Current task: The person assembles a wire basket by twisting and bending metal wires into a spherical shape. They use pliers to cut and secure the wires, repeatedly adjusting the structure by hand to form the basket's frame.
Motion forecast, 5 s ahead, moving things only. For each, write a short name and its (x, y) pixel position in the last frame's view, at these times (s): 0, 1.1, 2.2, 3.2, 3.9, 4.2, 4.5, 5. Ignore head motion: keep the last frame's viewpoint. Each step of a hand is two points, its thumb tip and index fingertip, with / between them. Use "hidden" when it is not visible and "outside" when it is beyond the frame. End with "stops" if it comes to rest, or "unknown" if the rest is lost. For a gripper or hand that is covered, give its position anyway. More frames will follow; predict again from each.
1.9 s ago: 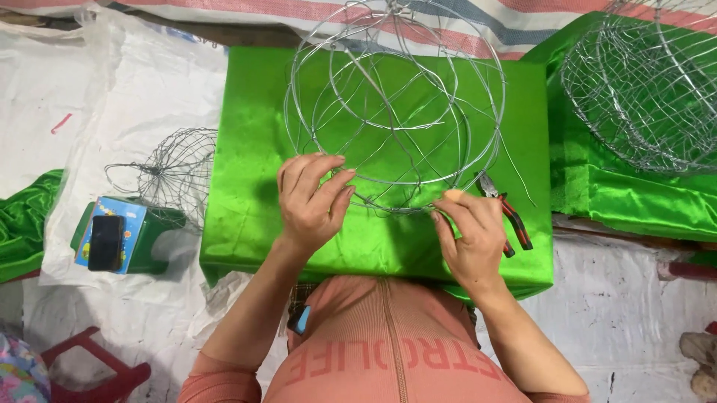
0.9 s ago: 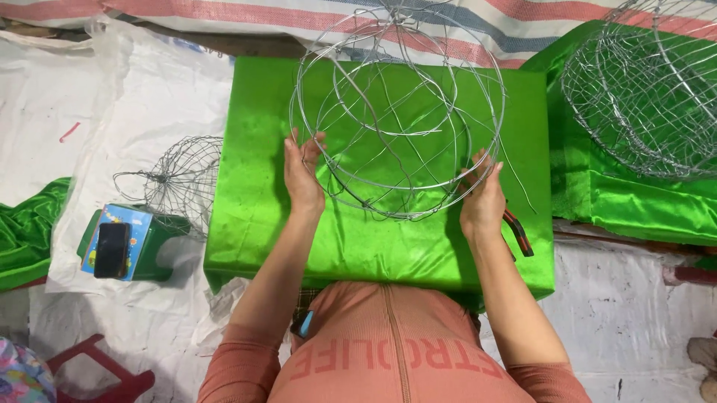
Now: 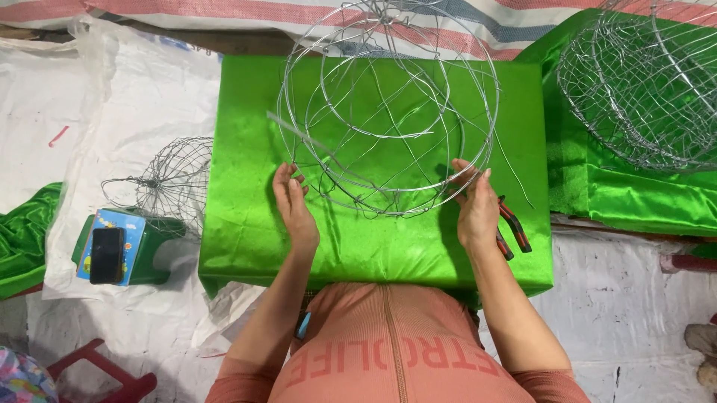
wire basket frame in progress: (388, 106) (397, 106) (409, 74) (414, 88) (394, 92) (384, 99) (390, 101) (374, 83)
left hand: (288, 180)/(282, 165) (277, 155)/(265, 137) (362, 161)/(330, 143) (374, 189)/(358, 185) (335, 185)/(318, 176) (304, 179)/(294, 173) (309, 166)/(291, 159) (269, 102)/(265, 98)
right hand: (495, 172)/(460, 161) (473, 161)/(478, 132) (504, 162)/(532, 144) (329, 139)/(336, 121) (415, 218)/(409, 214) (547, 128)/(559, 103) (515, 107)/(515, 89) (466, 149)/(463, 132)

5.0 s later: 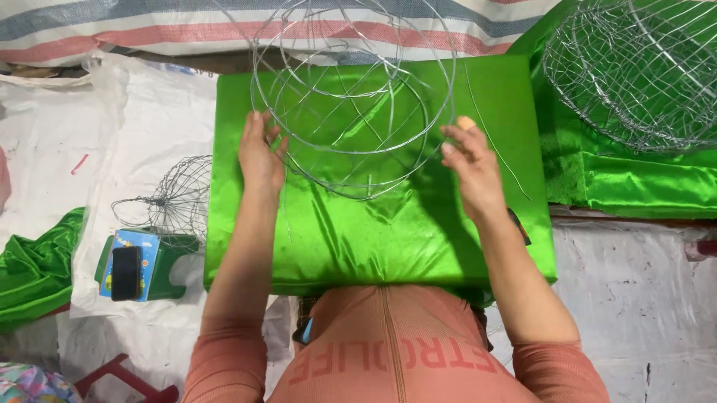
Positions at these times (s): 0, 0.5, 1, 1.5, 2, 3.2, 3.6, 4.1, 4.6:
wire basket frame in progress: (353, 90) (363, 102) (362, 103) (358, 101) (350, 97) (388, 102) stops
left hand: (256, 116)/(254, 112) (232, 59)/(250, 55) (228, 147)/(242, 136) (260, 155)/(269, 145) (260, 157)/(272, 142) (373, 205)/(363, 181) (373, 200)/(369, 189) (370, 198)/(372, 189) (373, 200)/(369, 195)
right hand: (447, 146)/(445, 130) (374, 248)/(378, 202) (467, 163)/(468, 143) (438, 130)/(452, 92) (416, 122)/(417, 91) (399, 168)/(402, 158) (386, 169)/(393, 164) (387, 171)/(393, 163) (374, 167)/(380, 161)

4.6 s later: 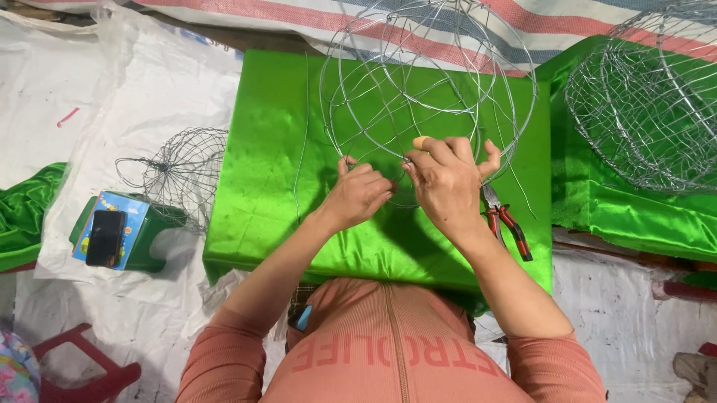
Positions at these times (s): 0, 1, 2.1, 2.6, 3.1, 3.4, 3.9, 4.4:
wire basket frame in progress: (427, 98) (431, 97) (434, 96) (434, 99) (442, 100) (439, 102) (439, 104) (438, 107)
left hand: (394, 195)/(389, 190) (422, 164)/(406, 171) (443, 150)/(441, 62) (454, 153)/(447, 157) (461, 172)/(445, 170) (447, 148)/(432, 131) (422, 125)/(436, 124) (425, 134)/(426, 118)
right hand: (408, 161)/(414, 156) (408, 155)/(411, 149) (440, 91)/(443, 91) (467, 56)/(451, 45) (437, 97)/(445, 92) (450, 79)/(442, 76) (441, 73)/(441, 72) (439, 87)/(434, 76)

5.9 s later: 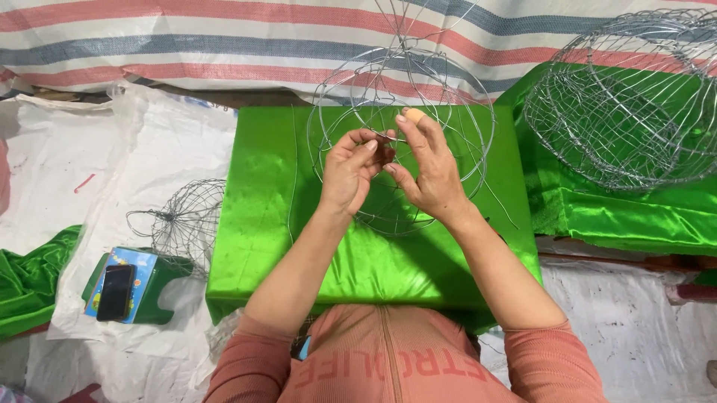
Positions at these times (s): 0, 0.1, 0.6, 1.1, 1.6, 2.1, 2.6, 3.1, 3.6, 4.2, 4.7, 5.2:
left hand: (374, 142)/(373, 133) (374, 144)/(375, 133) (377, 159)/(381, 147) (387, 186)/(399, 166) (381, 182)/(393, 163) (379, 156)/(382, 134) (394, 131)/(407, 108) (408, 159)/(413, 118) (412, 169)/(401, 145) (414, 174)/(403, 157) (419, 185)/(416, 154) (407, 167)/(405, 147)
right hand: (385, 164)/(397, 116) (386, 163)/(399, 115) (385, 163)/(394, 128) (400, 145)/(404, 144) (384, 178)/(402, 124) (396, 158)/(402, 145) (397, 186)/(391, 182) (381, 191)/(382, 190) (374, 218)/(378, 210) (369, 217)/(373, 213) (373, 213)/(374, 218) (402, 219)/(388, 203)

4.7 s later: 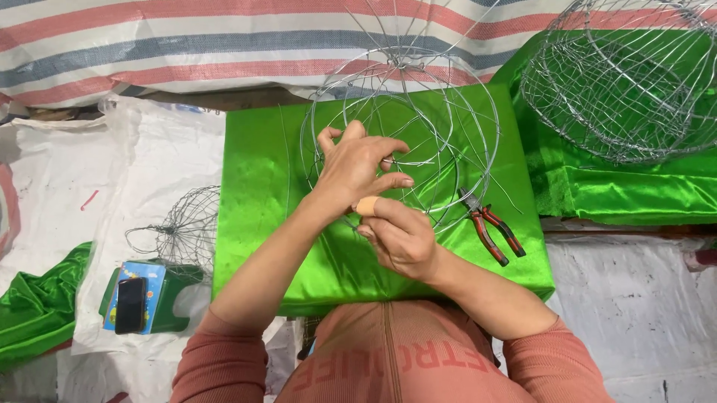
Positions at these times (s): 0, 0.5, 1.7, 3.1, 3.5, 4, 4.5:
left hand: (411, 181)/(406, 149) (397, 164)/(394, 143) (327, 167)/(347, 171) (335, 152)/(351, 157) (332, 154)/(349, 158) (341, 161)/(350, 147) (390, 190)/(378, 144)
right hand: (361, 221)/(364, 224) (390, 226)/(375, 209) (376, 182)/(397, 161) (375, 209)/(389, 193) (372, 191)/(388, 199) (380, 178)/(393, 191) (381, 179)/(396, 178)

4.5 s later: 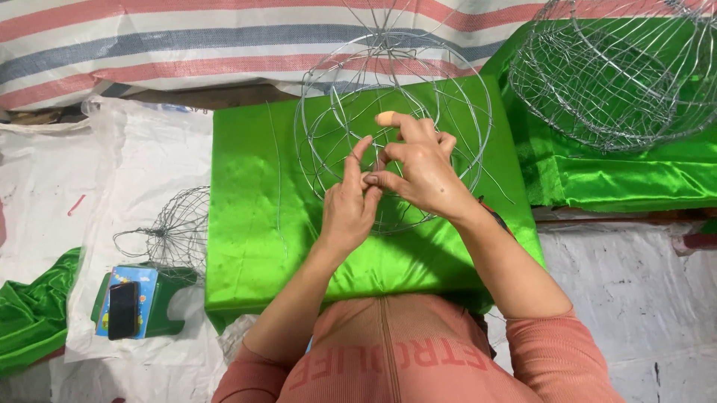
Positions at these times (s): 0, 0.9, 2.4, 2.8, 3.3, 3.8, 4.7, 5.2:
wire basket frame in progress: (393, 131) (391, 130) (391, 137) (391, 134) (393, 138) (388, 141) (379, 145) (381, 151)
left hand: (379, 186)/(365, 139) (377, 180)/(365, 126) (355, 152)/(376, 171) (354, 143)/(371, 170) (348, 141)/(361, 170) (353, 141)/(356, 170) (361, 160)/(357, 190) (368, 152)/(364, 189)
right hand: (369, 175)/(384, 173) (381, 152)/(380, 114) (394, 142)/(387, 135) (389, 144)/(394, 141) (372, 191)/(384, 189) (374, 188)/(386, 195) (392, 153)/(401, 176) (387, 151)/(392, 159)

